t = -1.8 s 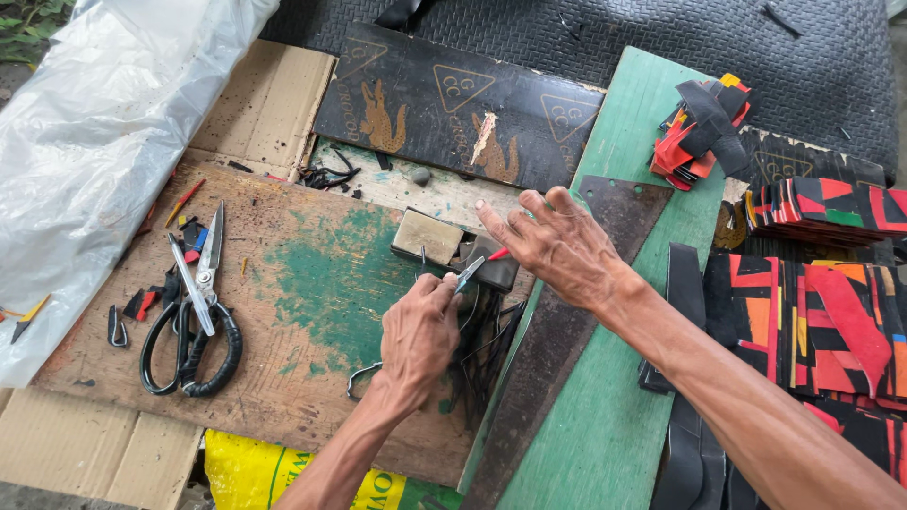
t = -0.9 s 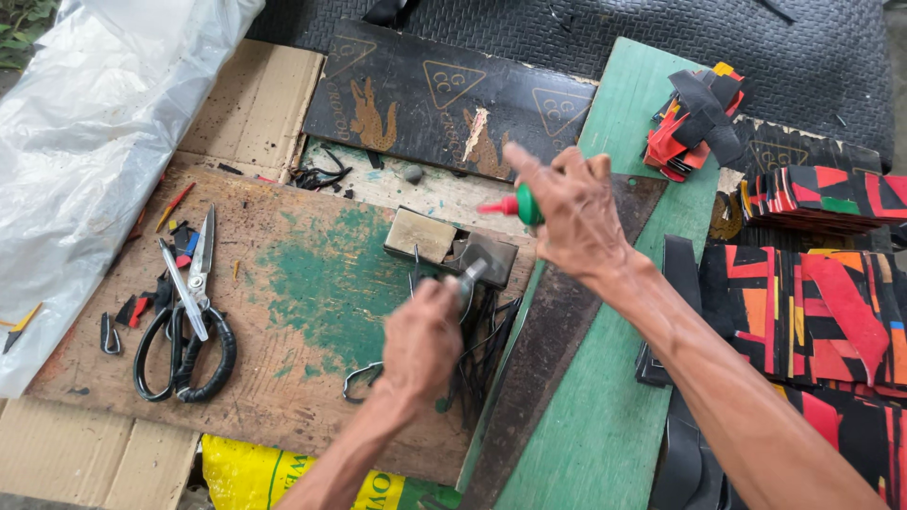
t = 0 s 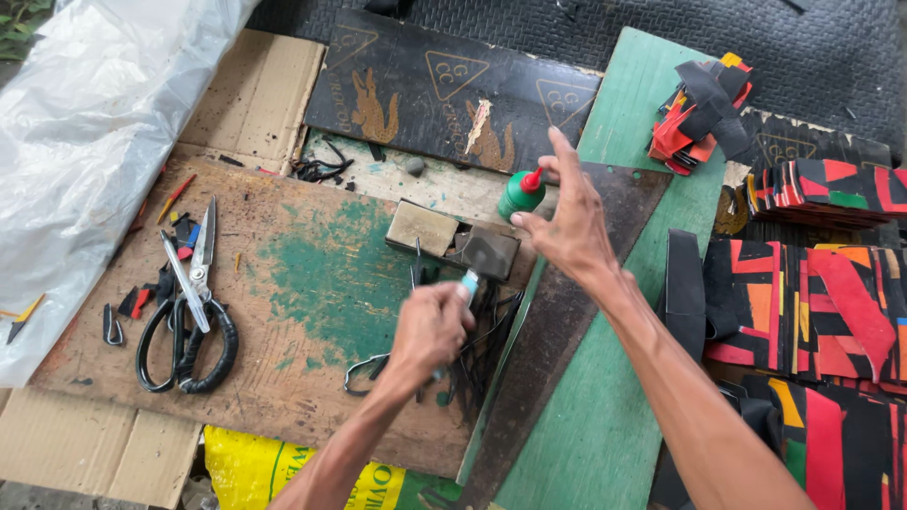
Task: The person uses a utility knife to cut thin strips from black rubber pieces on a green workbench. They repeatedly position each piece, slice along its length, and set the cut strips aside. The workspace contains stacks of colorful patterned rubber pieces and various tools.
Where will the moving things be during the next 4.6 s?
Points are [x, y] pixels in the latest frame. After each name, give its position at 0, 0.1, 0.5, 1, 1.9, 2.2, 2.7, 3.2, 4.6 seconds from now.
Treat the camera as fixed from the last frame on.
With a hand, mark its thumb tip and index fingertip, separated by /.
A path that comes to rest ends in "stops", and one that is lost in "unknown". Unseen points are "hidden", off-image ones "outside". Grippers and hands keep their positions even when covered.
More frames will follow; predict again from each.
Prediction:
light blue utility knife: [466, 288] [460, 278] [456, 270] [482, 284] [404, 463] [384, 467] [477, 390] [525, 328] [513, 368]
left hand: [461, 289]/[468, 323] [456, 280]/[464, 313] [459, 276]/[465, 310] [475, 283]/[481, 308] [397, 469]/[397, 488] [368, 506]/[372, 469] [475, 409]/[484, 392] [528, 336]/[530, 333] [510, 383]/[509, 386]
right hand: [512, 223]/[554, 130] [521, 234]/[563, 144] [569, 365]/[611, 321] [570, 400]/[602, 357] [569, 404]/[593, 362] [555, 400]/[571, 360] [512, 426]/[546, 313] [533, 411]/[544, 315] [525, 414]/[543, 314]

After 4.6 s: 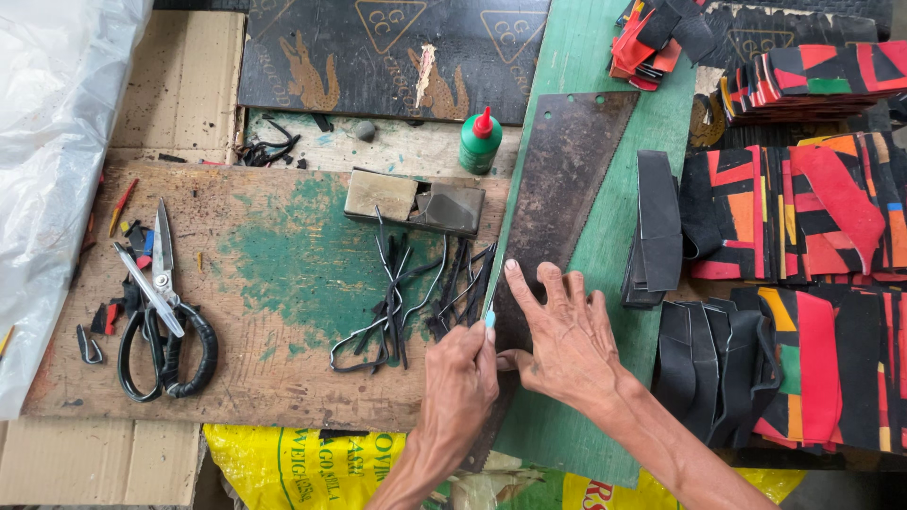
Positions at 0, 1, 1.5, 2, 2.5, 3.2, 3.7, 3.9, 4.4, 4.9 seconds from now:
light blue utility knife: [489, 320] [470, 426] [466, 435] [496, 282] [498, 280] [496, 295] [490, 331] [491, 328] [483, 366] [470, 440]
left hand: [487, 335]/[488, 338] [469, 448]/[467, 432] [461, 451]/[463, 434] [497, 287]/[498, 282] [495, 291]/[498, 290] [493, 311]/[495, 314] [487, 346]/[490, 347] [489, 347]/[492, 344] [480, 391]/[483, 386] [469, 462]/[471, 440]
right hand: [508, 362]/[513, 259] [494, 382]/[513, 263] [493, 381]/[513, 262] [510, 373]/[512, 263] [506, 367]/[512, 260] [512, 365]/[511, 259] [512, 376]/[508, 286] [512, 380]/[507, 284] [501, 387]/[508, 285] [496, 390]/[510, 286]

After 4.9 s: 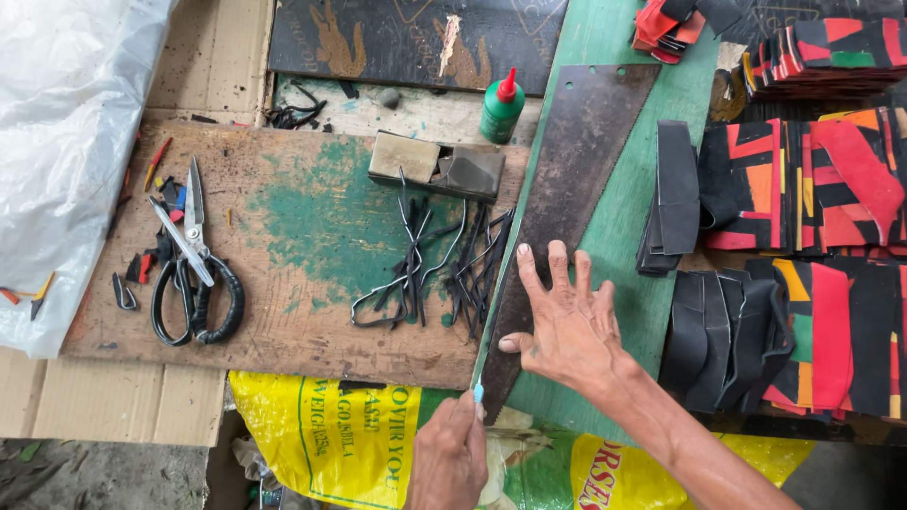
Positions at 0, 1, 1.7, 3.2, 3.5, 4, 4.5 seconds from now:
light blue utility knife: [478, 392] [437, 297] [513, 250] [516, 250] [511, 272] [491, 350] [481, 313]
left hand: [476, 413]/[478, 393] [449, 296]/[445, 293] [511, 258]/[513, 256] [514, 272]/[511, 276] [512, 294]/[510, 301] [489, 371]/[491, 366] [484, 322]/[478, 288]
right hand: [505, 346]/[523, 244] [515, 326]/[524, 238] [525, 321]/[531, 230] [538, 317]/[534, 229] [532, 315]/[534, 231] [521, 318]/[535, 229] [524, 321]/[536, 232]

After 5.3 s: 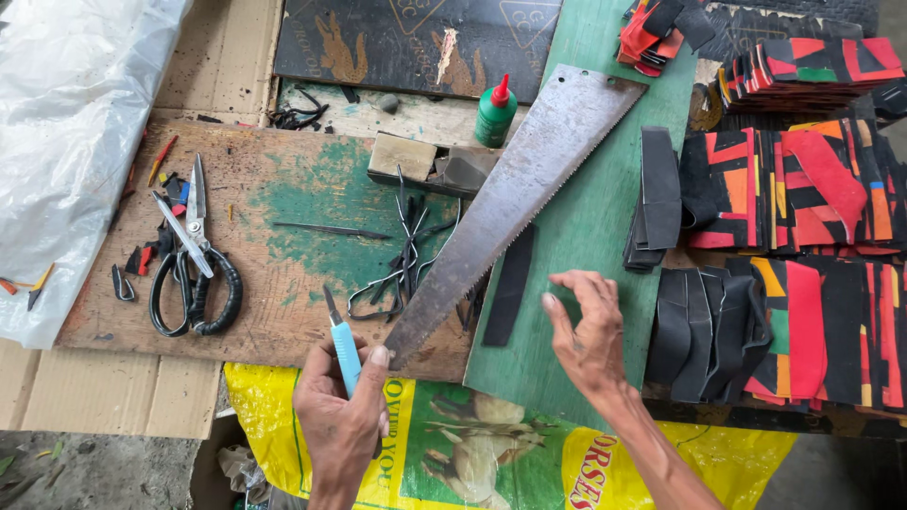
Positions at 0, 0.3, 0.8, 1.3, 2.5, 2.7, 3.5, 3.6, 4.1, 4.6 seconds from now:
light blue utility knife: [344, 351] [329, 349] [342, 356] [433, 378] [430, 376] [409, 363] [371, 339] [372, 340] [448, 389] [453, 384]
rusty saw blade: [506, 205] [501, 207] [505, 210] [553, 220] [541, 214] [534, 207] [524, 196] [523, 197] [558, 215] [558, 214]
black rubber piece: [509, 286] [510, 285] [565, 326] [753, 288] [728, 330] stops
black rubber piece: [660, 187] [660, 187] [660, 187] [660, 187] [664, 183] [616, 257] [508, 295] [507, 295] [499, 279] [499, 279]
left hand: [380, 357]/[368, 353] [366, 345]/[352, 341] [378, 356]/[365, 349] [455, 385]/[445, 373] [453, 382]/[441, 371] [435, 368]/[423, 354] [406, 345]/[396, 335] [406, 346]/[398, 336] [479, 395]/[467, 388] [481, 391]/[472, 391]
right hand: [550, 299]/[555, 279] [500, 290]/[538, 253] [572, 326]/[582, 325] [768, 294]/[783, 274] [669, 182]/[697, 154] [629, 255]/[648, 225] [501, 353]/[521, 285] [501, 354]/[520, 284] [547, 293]/[563, 258] [521, 280]/[532, 243]

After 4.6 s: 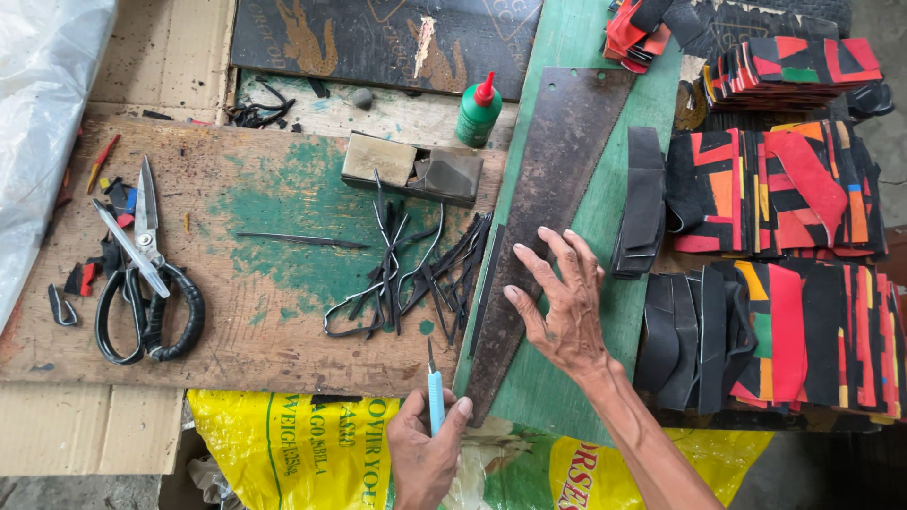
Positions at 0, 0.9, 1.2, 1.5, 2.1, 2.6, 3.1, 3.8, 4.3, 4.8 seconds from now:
light blue utility knife: [435, 397] [431, 402] [432, 399] [430, 395] [431, 393] [429, 393] [427, 392] [429, 392] [394, 321] [433, 214]
left hand: [466, 403]/[455, 403] [462, 409]/[450, 394] [465, 405]/[453, 389] [461, 404]/[448, 387] [461, 400]/[449, 388] [459, 402]/[447, 388] [457, 402]/[445, 388] [457, 403]/[447, 390] [395, 344]/[413, 328] [437, 208]/[446, 242]
right hand: [508, 290]/[519, 251] [505, 291]/[519, 249] [503, 290]/[519, 248] [503, 289]/[517, 247] [504, 290]/[517, 248] [502, 289]/[514, 246] [493, 314]/[509, 245] [485, 346]/[508, 241] [483, 342]/[512, 237] [484, 341]/[513, 232]

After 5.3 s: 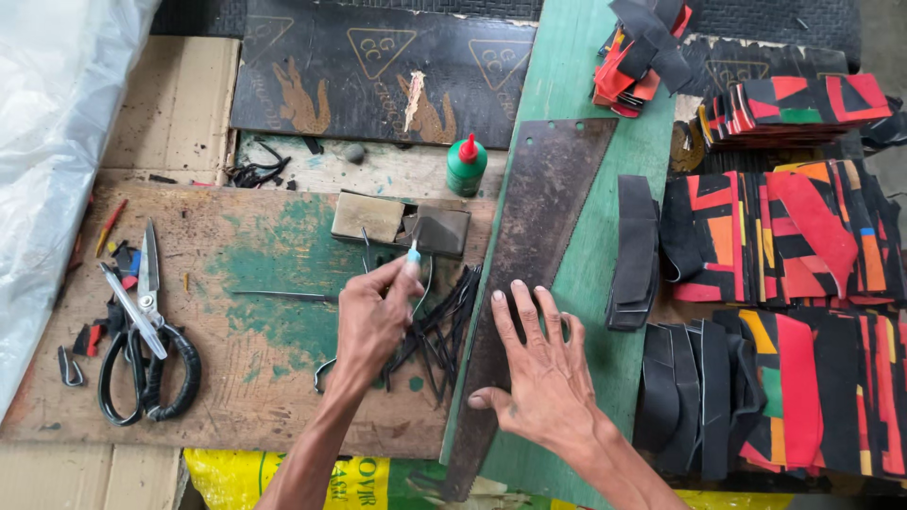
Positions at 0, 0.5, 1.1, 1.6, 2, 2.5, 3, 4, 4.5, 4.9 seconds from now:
light blue utility knife: [412, 258] [430, 265] [473, 307] [482, 304] [480, 306] [473, 335] [461, 398] [473, 319] stops
left hand: [411, 266]/[414, 273] [416, 277]/[414, 270] [468, 323]/[477, 318] [479, 314]/[481, 301] [480, 315]/[481, 316] [472, 349]/[472, 356] [457, 425]/[460, 416] [472, 323]/[476, 308] [473, 318]/[475, 312] [470, 331]/[474, 330]
right hand: [470, 401]/[498, 291] [469, 397]/[496, 287] [493, 399]/[493, 292] [493, 395]/[496, 292] [493, 395]/[494, 292] [497, 397]/[489, 295] [478, 411]/[490, 296] [479, 409]/[485, 300] [484, 403]/[485, 297] [493, 400]/[483, 297]

